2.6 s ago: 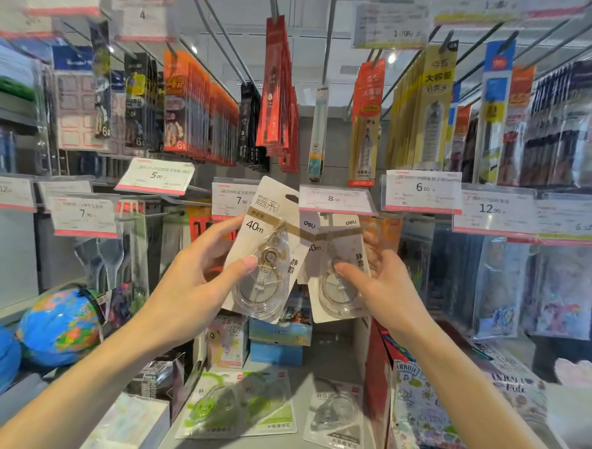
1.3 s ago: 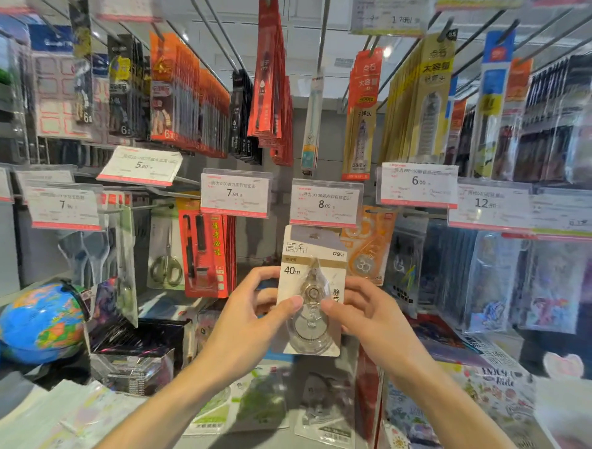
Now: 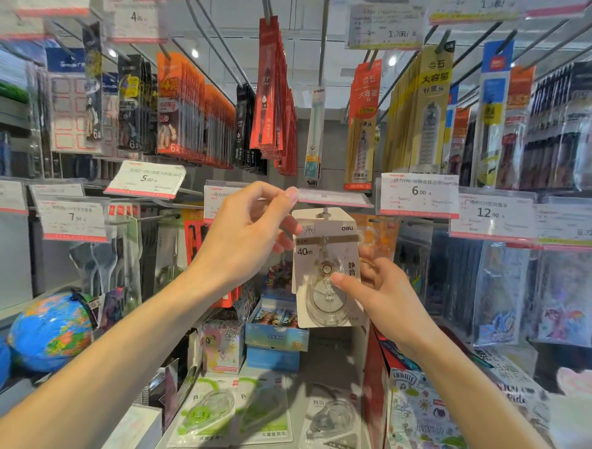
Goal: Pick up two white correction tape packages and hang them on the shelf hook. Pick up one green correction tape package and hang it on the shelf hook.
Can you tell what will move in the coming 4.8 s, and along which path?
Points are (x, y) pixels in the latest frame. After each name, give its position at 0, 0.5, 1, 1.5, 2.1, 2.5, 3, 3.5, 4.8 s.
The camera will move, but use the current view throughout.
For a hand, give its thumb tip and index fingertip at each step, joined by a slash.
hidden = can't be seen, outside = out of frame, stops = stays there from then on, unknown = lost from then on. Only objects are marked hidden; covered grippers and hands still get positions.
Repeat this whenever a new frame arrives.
white 40m correction tape package: (327, 268) (321, 275) (315, 266) (316, 266) (310, 254) stops
green correction tape package: (264, 407) (264, 407) (264, 407) (264, 407) (264, 407) (264, 407) (264, 407) (264, 413) (275, 374)
8.00 price tag: (331, 198) (328, 217) stops
left hand: (293, 188)/(295, 206) (287, 262)/(289, 257) (306, 266)/(289, 228) (305, 260)/(293, 229) (250, 331)/(248, 317) (184, 375)/(188, 358) (168, 372)/(170, 357) (248, 379)/(254, 370) (262, 370)/(263, 340)
right hand: (334, 277)/(346, 251) (329, 277)/(352, 237) (320, 269)/(340, 234) (330, 271)/(343, 238) (346, 337)/(344, 325) (306, 396)/(304, 386) (276, 402)/(274, 398) (276, 392)/(284, 405) (285, 368)/(297, 353)

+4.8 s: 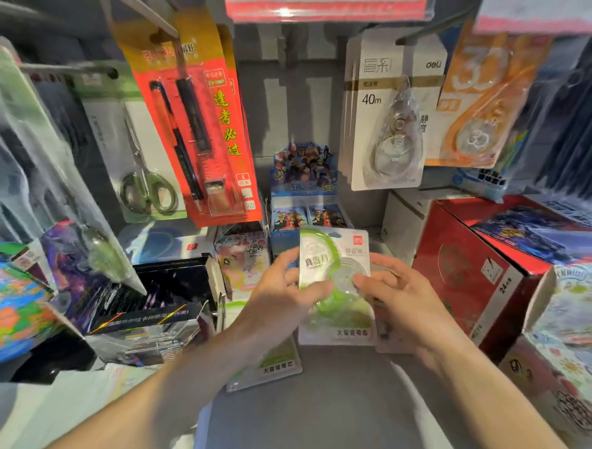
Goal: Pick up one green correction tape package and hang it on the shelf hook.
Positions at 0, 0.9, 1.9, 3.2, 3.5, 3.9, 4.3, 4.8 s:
green correction tape package: (336, 287) (247, 308) (258, 303) (303, 267) (310, 214) (338, 187) (282, 113) (223, 81)
green correction tape package: (266, 356) (266, 356) (317, 355) (455, 313) outside hidden hidden (447, 107)
7.90 price tag: (328, 9) (328, 9) (328, 9) (328, 9) (328, 9) outside hidden hidden
left hand: (327, 290)/(316, 253) (248, 306)/(236, 252) (258, 307)/(247, 255) (285, 291)/(270, 231) (297, 236)/(268, 159) (349, 218)/(247, 70) (279, 163)/outside unknown
right hand: (354, 281)/(360, 259) (327, 349)/(318, 312) (301, 357)/(326, 328) (442, 292)/(473, 264) (522, 239)/(584, 195) (584, 215)/outside (516, 210)/outside (380, 126)/(411, 85)

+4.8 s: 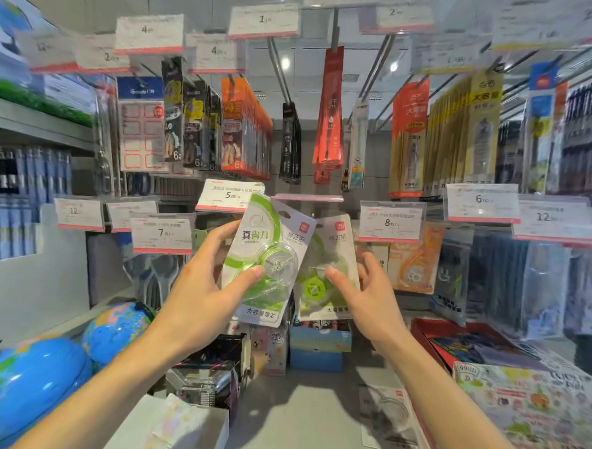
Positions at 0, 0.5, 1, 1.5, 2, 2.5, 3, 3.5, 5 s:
green correction tape package: (268, 260) (266, 264) (260, 289) (301, 303) (335, 315) (334, 293) (321, 284) (313, 260) (309, 262)
green correction tape package: (326, 268) (324, 262) (316, 266) (316, 247) (316, 247) (316, 247) (316, 247) hidden hidden
7.90 price tag: (308, 197) (310, 202) (309, 216) (309, 216) (309, 216) (316, 217) (309, 202) (309, 204) (308, 219)
left hand: (260, 272)/(253, 225) (259, 275)/(251, 229) (254, 301)/(244, 254) (293, 306)/(281, 279) (297, 297)/(293, 277) (278, 239)/(290, 208) (287, 209)/(290, 191) (280, 212)/(282, 199) (301, 257)/(289, 229)
right hand: (327, 268)/(339, 255) (327, 253)/(341, 249) (322, 252)/(340, 235) (332, 307)/(329, 300) (348, 321)/(356, 298) (345, 299)/(355, 275) (333, 290)/(342, 265) (326, 262)/(337, 241) (319, 250)/(335, 231)

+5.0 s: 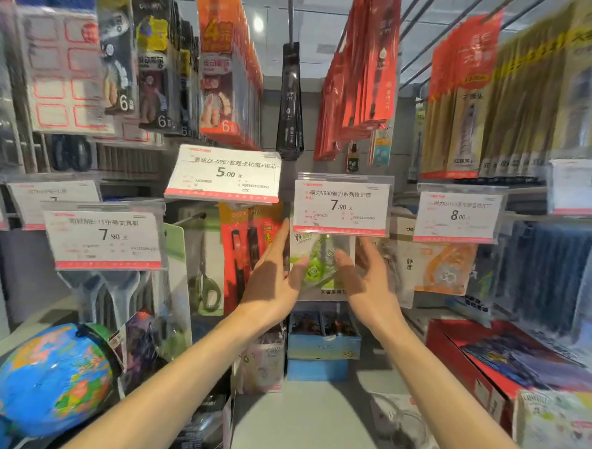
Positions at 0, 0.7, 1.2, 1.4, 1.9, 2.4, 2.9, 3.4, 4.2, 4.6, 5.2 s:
green correction tape package: (321, 262) (323, 247) (323, 247) (323, 247) (323, 247) (323, 247) (323, 247) (323, 247) hidden hidden hidden
gray correction tape package: (404, 423) (404, 423) (402, 433) (401, 433) (400, 430) (395, 416) (360, 371) (398, 326) (358, 291) (347, 269) (341, 273)
7.90 price tag: (342, 206) (342, 206) (342, 206) (342, 206) (342, 206) (342, 206) (342, 206) (342, 206) (348, 179) (343, 179) (332, 203)
left hand: (310, 255)/(291, 218) (296, 331)/(301, 321) (372, 401)/(375, 392) (379, 399)/(380, 387) (377, 393)/(382, 378) (381, 382)/(375, 362) (343, 337)/(340, 324) (366, 294)/(338, 258) (321, 234)/(323, 194) (311, 246)/(318, 198) (303, 283)/(302, 247)
right hand: (336, 247)/(352, 221) (393, 319)/(388, 314) (404, 440)/(405, 425) (391, 442)/(403, 420) (391, 446)/(412, 404) (387, 436)/(411, 385) (378, 385)/(384, 355) (419, 341)/(425, 301) (371, 303)/(383, 263) (355, 273)/(381, 250) (350, 266)/(368, 253)

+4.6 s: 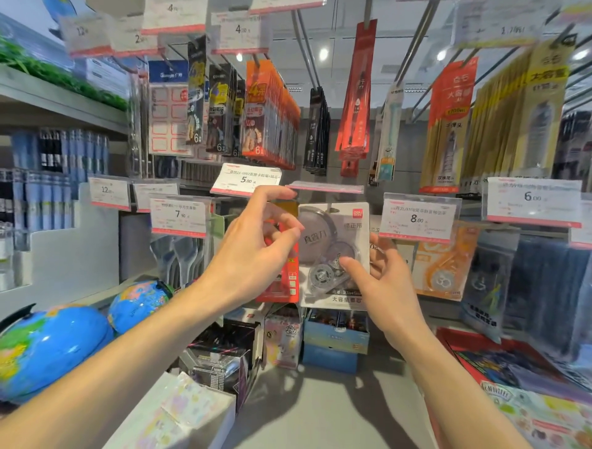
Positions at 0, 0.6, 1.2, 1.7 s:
7.90 price tag: (326, 187) (329, 206) stops
left hand: (295, 229)/(297, 197) (297, 260)/(298, 234) unknown
right hand: (339, 259)/(360, 243) (340, 256)/(353, 246) (340, 250)/(365, 224) (339, 258)/(362, 231)

